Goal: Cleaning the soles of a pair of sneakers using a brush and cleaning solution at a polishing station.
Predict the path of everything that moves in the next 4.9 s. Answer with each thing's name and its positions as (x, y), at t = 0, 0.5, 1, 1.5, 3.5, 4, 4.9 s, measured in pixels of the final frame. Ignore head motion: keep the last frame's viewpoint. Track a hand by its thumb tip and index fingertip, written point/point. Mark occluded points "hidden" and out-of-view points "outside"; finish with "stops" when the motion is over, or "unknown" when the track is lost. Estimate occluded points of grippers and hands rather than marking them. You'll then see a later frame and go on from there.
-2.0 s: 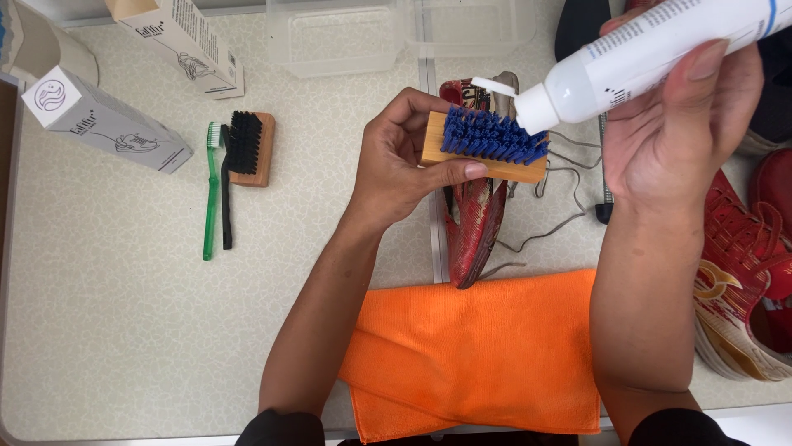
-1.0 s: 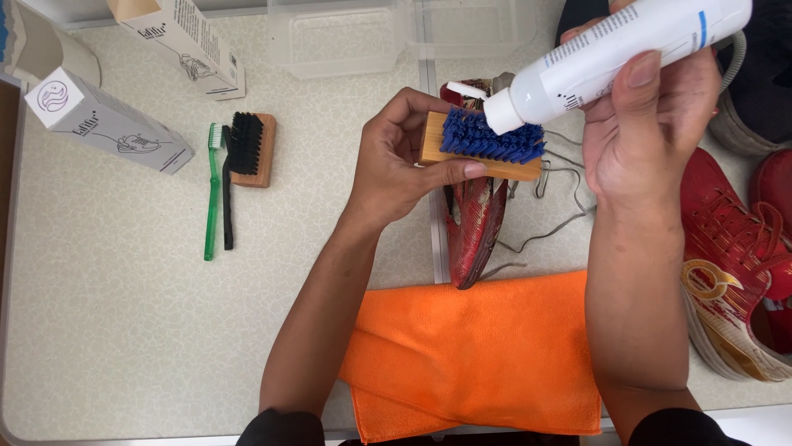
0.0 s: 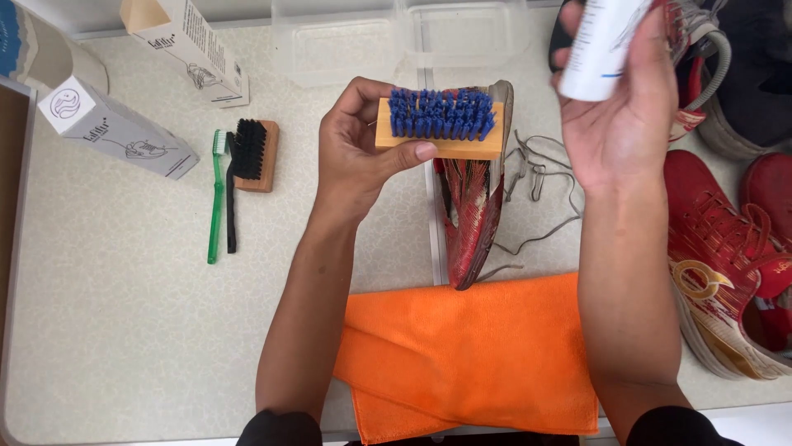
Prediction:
wooden brush with blue bristles: (439, 125) (435, 126) (422, 130) (410, 118) (596, 27) (570, 16) outside
white cleaning solution bottle: (606, 37) (564, 85) (414, 54) hidden (347, 148) stops
unlaced red sneaker with patterned sole: (471, 190) (471, 190) (471, 190) (471, 190) (460, 190) (442, 191) (438, 184)
left hand: (434, 146)/(396, 104) (427, 148)/(391, 103) (412, 155)/(376, 106) (401, 142)/(362, 92) (443, 156)/(456, 148) (417, 149)/(445, 136) (408, 144)/(432, 111)
right hand: (652, 20)/outside (541, 64)/outside (388, 94)/(402, 64) (367, 140)/(363, 111) (586, 37)/(619, 1) unknown

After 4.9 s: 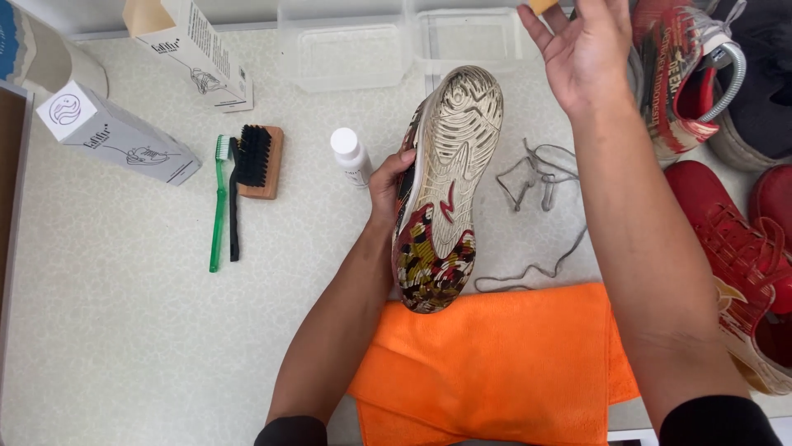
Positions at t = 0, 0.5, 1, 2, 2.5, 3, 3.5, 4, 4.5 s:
wooden brush with blue bristles: (542, 5) (617, 31) (568, 117) (470, 243) (539, 130) (477, 230) (489, 176) (442, 289) (533, 129)
unlaced red sneaker with patterned sole: (445, 192) (455, 199) (449, 203) (457, 187) (467, 216) (450, 201) (450, 212) (467, 198) (461, 210)
left hand: (415, 152)/(440, 117) (431, 143)/(466, 128) (436, 148)/(469, 138) (459, 155)/(469, 154) (475, 158)/(479, 155) (467, 149)/(472, 154) (456, 154)/(469, 152) (459, 148)/(472, 151) (456, 153)/(478, 143)
right hand: outside outside (622, 126)/(576, 82) (436, 275)/(448, 230) (502, 166)/(530, 113) (454, 260)/(461, 210) (460, 207)/(477, 155) (429, 338)/(419, 276) (507, 155)/(523, 107)

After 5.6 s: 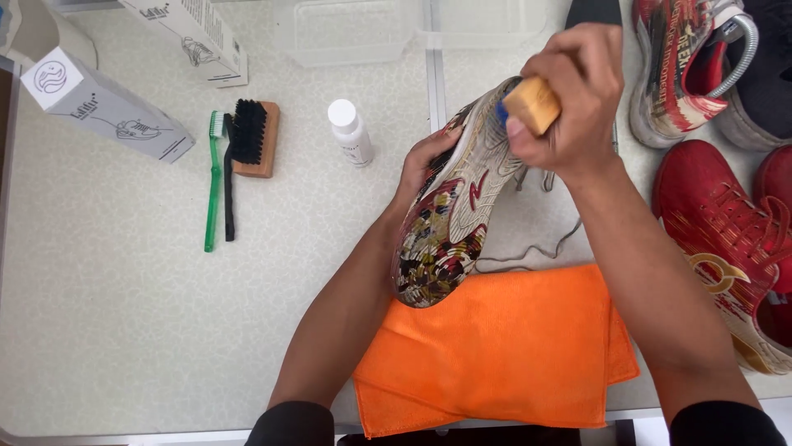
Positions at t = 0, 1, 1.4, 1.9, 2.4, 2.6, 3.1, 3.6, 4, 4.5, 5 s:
wooden brush with blue bristles: (537, 99) (482, 183) (527, 122) (422, 304) (469, 231) (503, 159) (511, 133) (543, 99) (517, 149) (542, 100) (487, 180)
unlaced red sneaker with patterned sole: (462, 192) (441, 191) (460, 189) (465, 185) (458, 169) (456, 193) (460, 198) (467, 200) (462, 200) (462, 196) (445, 187)
left hand: (461, 129)/(488, 117) (469, 129)/(476, 133) (463, 119)/(472, 124) (453, 120)/(462, 121) (462, 126)/(475, 133) (461, 131)/(474, 127) (462, 138)/(473, 135) (471, 145)/(480, 139) (468, 140)/(480, 134) (464, 137)/(482, 126) (457, 130)/(475, 135)
right hand: (508, 123)/(524, 79) (455, 216)/(467, 166) (491, 145)/(515, 105) (412, 355)/(397, 308) (454, 278)/(452, 221) (477, 190)/(490, 136) (475, 165)/(504, 106) (508, 123)/(522, 67) (486, 177)/(501, 127) (517, 122)/(528, 79) (460, 203)/(477, 154)

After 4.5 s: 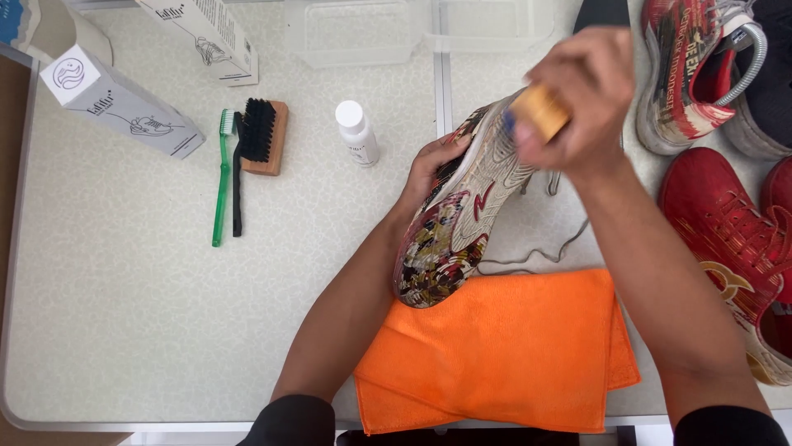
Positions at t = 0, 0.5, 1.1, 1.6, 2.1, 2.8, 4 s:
wooden brush with blue bristles: (547, 105) (491, 182) (541, 140) (461, 235) (505, 180) (538, 146) (511, 189)
unlaced red sneaker with patterned sole: (467, 198) (450, 189) (460, 190) (455, 173) (456, 184) (452, 157) (463, 134)
left hand: (469, 139)/(488, 129) (463, 133)/(480, 138) (458, 129)/(481, 115) (448, 141)/(477, 120) (455, 127)/(478, 111) (434, 97)/(462, 96) (457, 122)/(468, 103)
right hand: (522, 126)/(534, 84) (464, 205)/(482, 157) (510, 169)/(528, 121) (440, 274)/(438, 231) (479, 207)/(490, 165) (507, 189)/(536, 121) (487, 243)/(492, 177)

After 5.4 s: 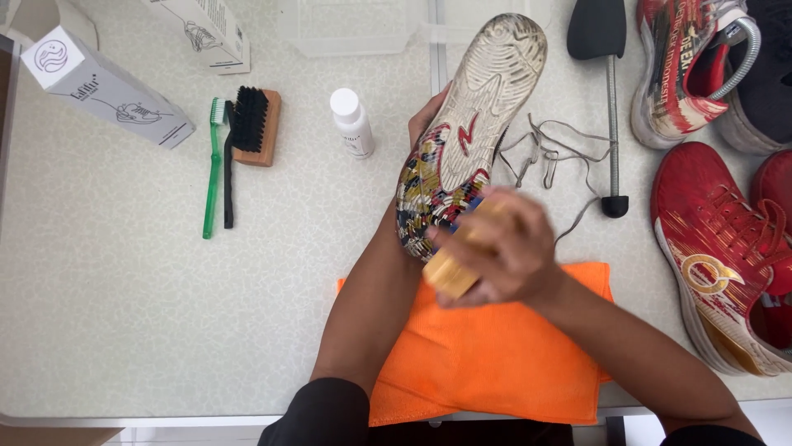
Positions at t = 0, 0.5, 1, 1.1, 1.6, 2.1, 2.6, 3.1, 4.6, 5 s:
wooden brush with blue bristles: (468, 248) (559, 92) (591, 75) (588, 80) (574, 55) (563, 108) (483, 167) (535, 115) (515, 121) (415, 229)
unlaced red sneaker with patterned sole: (469, 136) (458, 141) (494, 169) (491, 169) (496, 131) (485, 138) (507, 161) (474, 168) (475, 173) (521, 166)
left hand: (463, 111)/(460, 76) (461, 108)/(468, 77) (459, 113)/(487, 94) (457, 101)/(491, 86) (431, 82)/(470, 69) (397, 102)/(472, 107) (421, 130)/(479, 130) (431, 129)/(476, 132) (429, 133)/(467, 137) (435, 135)/(467, 143)
right hand: (436, 299)/(436, 225) (523, 123)/(533, 53) (560, 90)/(571, 29) (553, 97)/(567, 36) (528, 75)/(550, 13) (531, 133)/(541, 65) (437, 197)/(462, 137) (483, 145)/(511, 83) (456, 170)/(490, 70) (370, 263)/(369, 213)

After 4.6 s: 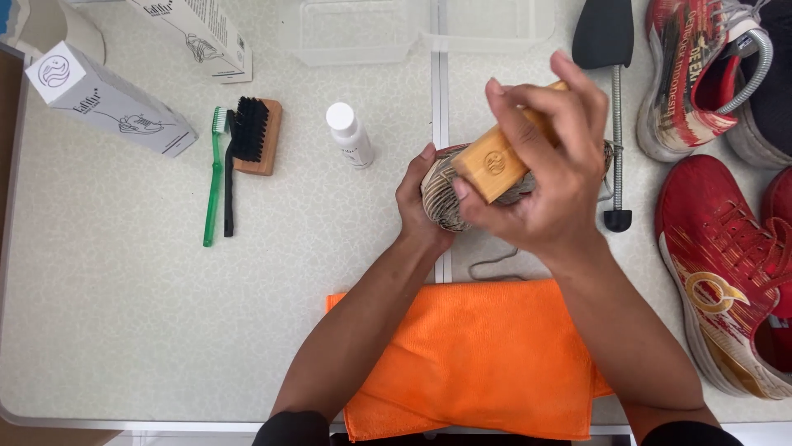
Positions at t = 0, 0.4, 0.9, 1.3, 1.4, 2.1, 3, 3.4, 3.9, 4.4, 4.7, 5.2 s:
wooden brush with blue bristles: (511, 146) (411, 249) (465, 201) (526, 146) (541, 138) (484, 218) (483, 219) (547, 218) (505, 220) (496, 234) (547, 212) (599, 147)
unlaced red sneaker with patterned sole: (476, 188) (522, 182) (549, 174) (467, 179) (479, 179) (504, 165) (506, 165) (508, 169) (503, 166) (505, 169) (506, 170) (507, 188)
left hand: (429, 147)/(468, 151) (435, 149)/(467, 158) (425, 144)/(466, 154) (419, 142)/(462, 148) (420, 141)/(457, 151) (424, 143)/(461, 146) (426, 140)/(461, 142) (418, 138)/(450, 139) (415, 138)/(451, 137) (420, 139)/(457, 142) (414, 142)/(450, 139) (424, 158)/(451, 157)
right hand: (451, 194)/(487, 94) (367, 280)/(364, 235) (419, 264)/(432, 196) (466, 174)/(506, 126) (485, 159)/(520, 118) (439, 249)/(474, 210) (432, 256)/(470, 226) (493, 240)/(535, 224) (464, 238)/(510, 214) (451, 257)/(504, 227) (505, 227)/(555, 204) (566, 144)/(584, 125)

